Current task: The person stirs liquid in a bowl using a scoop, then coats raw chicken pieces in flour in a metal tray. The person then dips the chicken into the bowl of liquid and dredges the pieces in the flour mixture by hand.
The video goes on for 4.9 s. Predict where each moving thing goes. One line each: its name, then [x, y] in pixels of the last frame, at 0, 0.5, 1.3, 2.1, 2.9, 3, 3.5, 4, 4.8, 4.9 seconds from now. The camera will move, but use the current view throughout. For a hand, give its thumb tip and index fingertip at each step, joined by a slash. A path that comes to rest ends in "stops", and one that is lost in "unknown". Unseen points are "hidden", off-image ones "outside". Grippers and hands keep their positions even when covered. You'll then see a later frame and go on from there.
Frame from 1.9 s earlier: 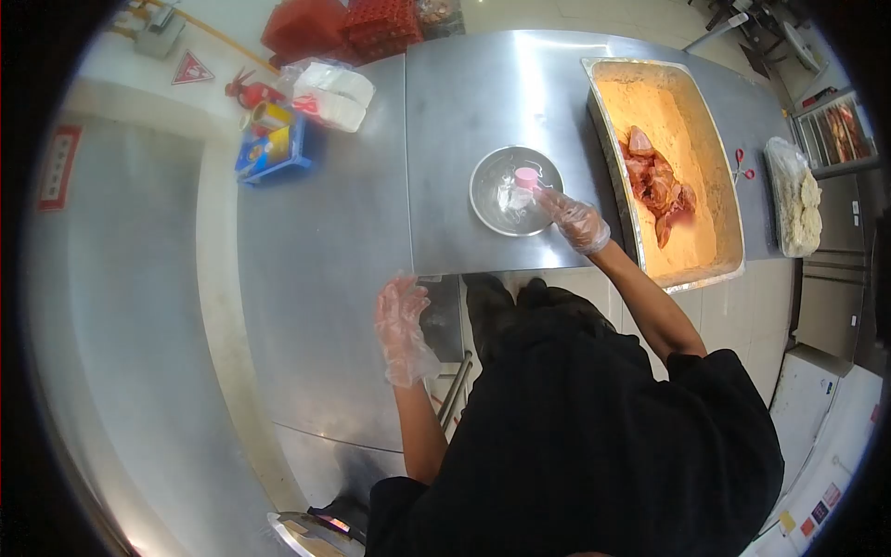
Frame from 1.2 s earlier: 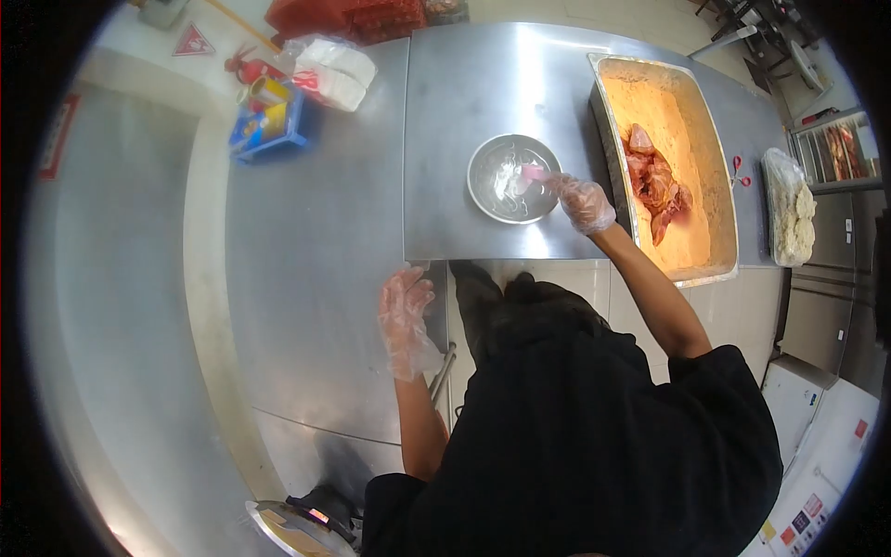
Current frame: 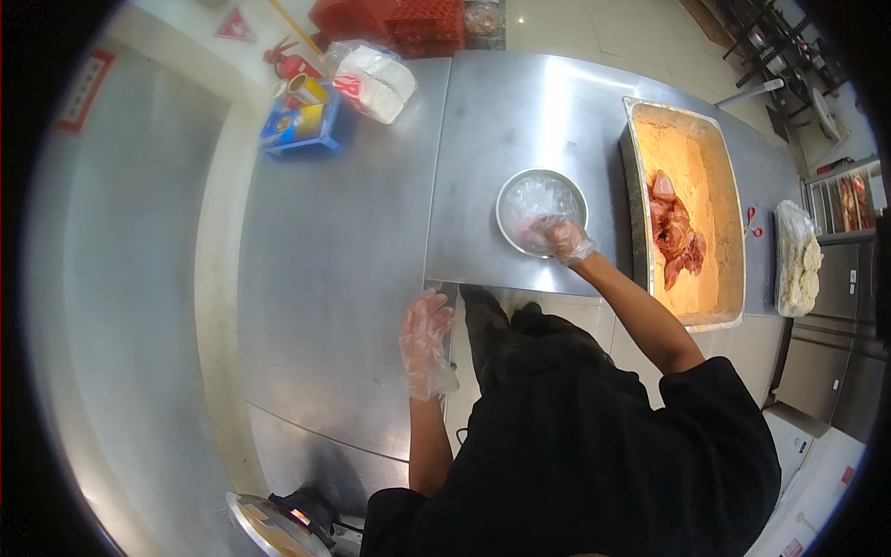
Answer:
pink plastic scoop: [525, 226] [549, 210] [538, 203] [529, 221] [529, 203] [537, 203] [532, 203] [530, 214] [526, 230] [525, 223]
left hand: [420, 305]/[429, 296] [417, 305]/[428, 296] [505, 228]/[501, 231] stops
right hand: [540, 233]/[531, 229] [573, 217]/[567, 214] [557, 207]/[554, 208] [553, 225]/[542, 219] [556, 205]/[545, 200] [567, 206]/[554, 201] [557, 204]/[548, 199] [558, 215]/[549, 211] [559, 228]/[550, 226] [559, 224]/[551, 221]

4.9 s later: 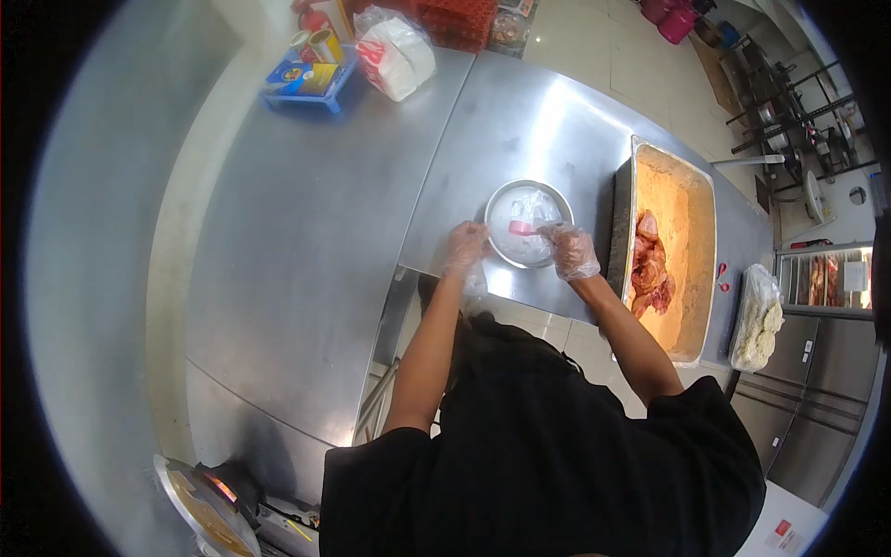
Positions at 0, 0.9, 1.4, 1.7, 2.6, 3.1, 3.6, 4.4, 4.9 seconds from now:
pink plastic scoop: [521, 228] [529, 215] [555, 211] [575, 222] [521, 149] [349, 66] [324, 47] hidden hidden
metal tray of orange flour: [671, 251] [671, 251] [671, 251] [671, 251] [671, 251] [671, 251] [671, 251] [661, 256] [651, 243]
pile of raw chicken pieces: [650, 267] [650, 267] [650, 267] [650, 267] hidden hidden hidden [651, 259] [636, 244]
left hand: [488, 227]/[485, 234] [489, 227]/[486, 231] [491, 226]/[484, 232] [489, 226]/[483, 228] [378, 188]/[386, 192] [253, 243]/[264, 244] [271, 219]/[282, 219] [643, 260]/[631, 241] [616, 231]/[615, 220]
right hand: [549, 237]/[541, 233] [551, 224]/[545, 223] [581, 239]/[569, 222] [602, 258]/[587, 235] [568, 160]/[567, 146] [354, 80]/[354, 80] [354, 82]/[351, 88] [667, 273]/[672, 271] [637, 254]/[660, 232]

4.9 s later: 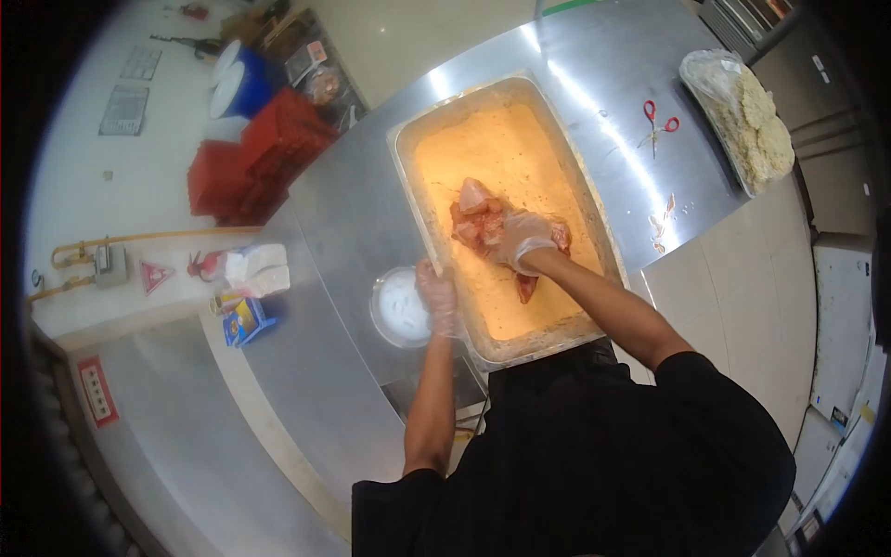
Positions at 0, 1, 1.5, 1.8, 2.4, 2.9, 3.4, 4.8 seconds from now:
small raw chicken piece: hidden [452, 263] [377, 332] [396, 319] [403, 298] [399, 307] [366, 338] hidden
left hand: [451, 266]/[442, 258] [370, 339]/[363, 328] [377, 334]/[378, 329] [395, 311]/[399, 312] [418, 301]/[414, 302] [403, 313]/[400, 309] [380, 336]/[374, 330] [482, 297]/[509, 306]
right hand: [500, 250]/[511, 195] [442, 292]/[445, 254] [382, 327]/[389, 309] [403, 336]/[405, 316] [495, 306]/[493, 283] [494, 302]/[489, 277] [516, 293]/[509, 274] [460, 192]/[450, 172]

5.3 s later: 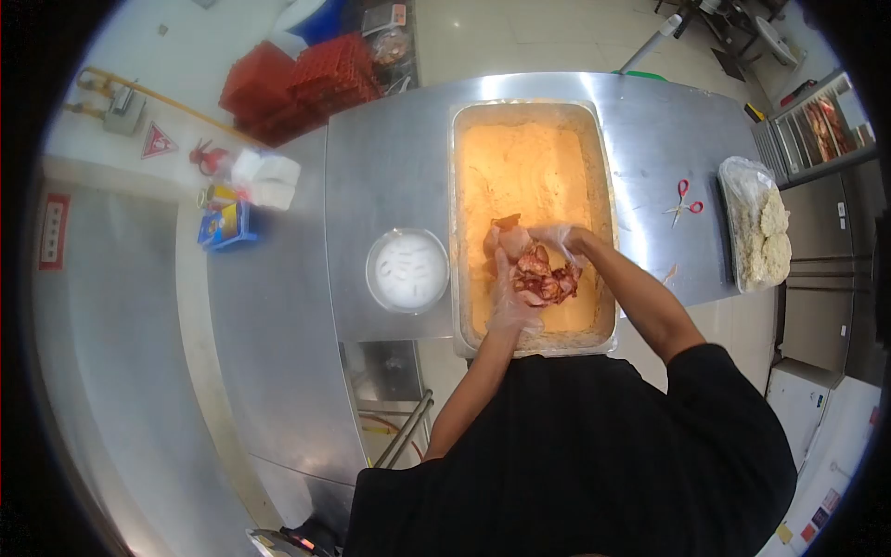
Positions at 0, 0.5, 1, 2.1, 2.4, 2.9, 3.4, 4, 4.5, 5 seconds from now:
pile of raw chicken pieces: [537, 269] [541, 264] [540, 271] [524, 267] [532, 262] [519, 266] [538, 272] [534, 268] [539, 247] [533, 265]
left hand: [498, 252]/[535, 247] [479, 259]/[502, 268] [491, 266]/[531, 257] [514, 258]/[543, 265] [530, 266]/[537, 260] [475, 292]/[494, 295] [508, 245]/[503, 243] [519, 273]/[546, 276] [554, 287]/[528, 242] [533, 274]/[576, 281]
right hand: [525, 233]/[529, 242] [526, 185]/[532, 174] [501, 242]/[525, 248] [544, 249]/[556, 278] [567, 223]/[560, 243] [460, 181]/[472, 165] [505, 229]/[514, 217] [524, 239]/[545, 235] [554, 221]/[558, 214] [559, 253]/[573, 250]

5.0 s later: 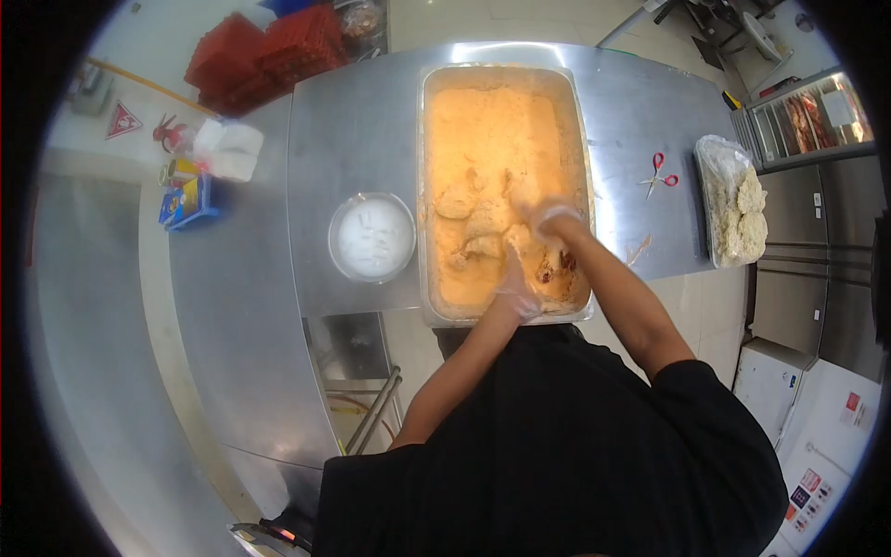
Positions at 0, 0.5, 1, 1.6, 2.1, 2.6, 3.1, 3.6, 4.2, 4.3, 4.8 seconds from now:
pile of raw chicken pieces: [504, 230] [498, 222] [491, 230] [511, 215] [501, 227] [508, 221] [500, 224] [516, 246] [513, 223] [516, 224] [505, 236]
left hand: [506, 237]/[551, 246] [514, 226]/[519, 224] [446, 242]/[478, 239] [503, 222]/[484, 183] [506, 252]/[493, 265] [487, 205]/[482, 205] [479, 242]/[514, 241] [475, 239]/[505, 240] [491, 246]/[484, 240] [482, 239]/[503, 246] [518, 244]/[513, 230]
right hand: [532, 218]/[546, 216] [531, 229]/[533, 227] [466, 188]/[490, 187] [529, 173]/[528, 172] [510, 207]/[526, 208] [523, 173]/[516, 195] [451, 172]/[463, 157] [492, 222]/[503, 224] [521, 166]/[529, 158] [522, 168]/[531, 163] [525, 233]/[525, 229]

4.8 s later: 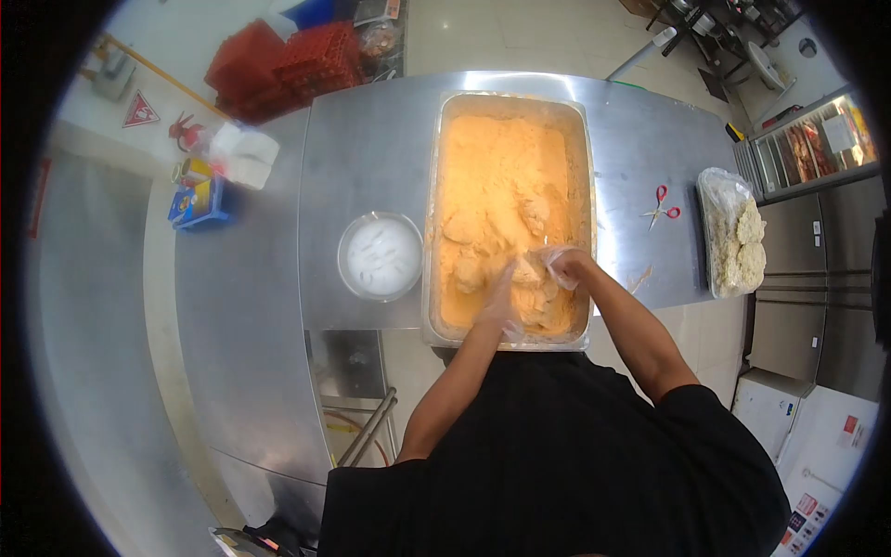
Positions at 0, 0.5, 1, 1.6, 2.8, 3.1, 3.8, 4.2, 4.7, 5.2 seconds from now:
pile of raw chicken pieces: [512, 262] [501, 241] [506, 268] [512, 259] [520, 260] [524, 276] [520, 310] hidden hidden hidden
left hand: [524, 270]/[520, 257] [510, 306]/[485, 282] [477, 247]/[493, 250] [495, 277]/[477, 276] [496, 257]/[481, 250] [512, 265]/[506, 273] [517, 282]/[509, 277] [538, 388]/[522, 363] outside outside
right hand: [531, 260]/[531, 257] [530, 186]/[537, 180] [491, 235]/[501, 242] [507, 154]/[519, 145] [542, 226]/[540, 219] [543, 260]/[539, 250] [546, 251]/[543, 247] [552, 263]/[550, 235] outside outside

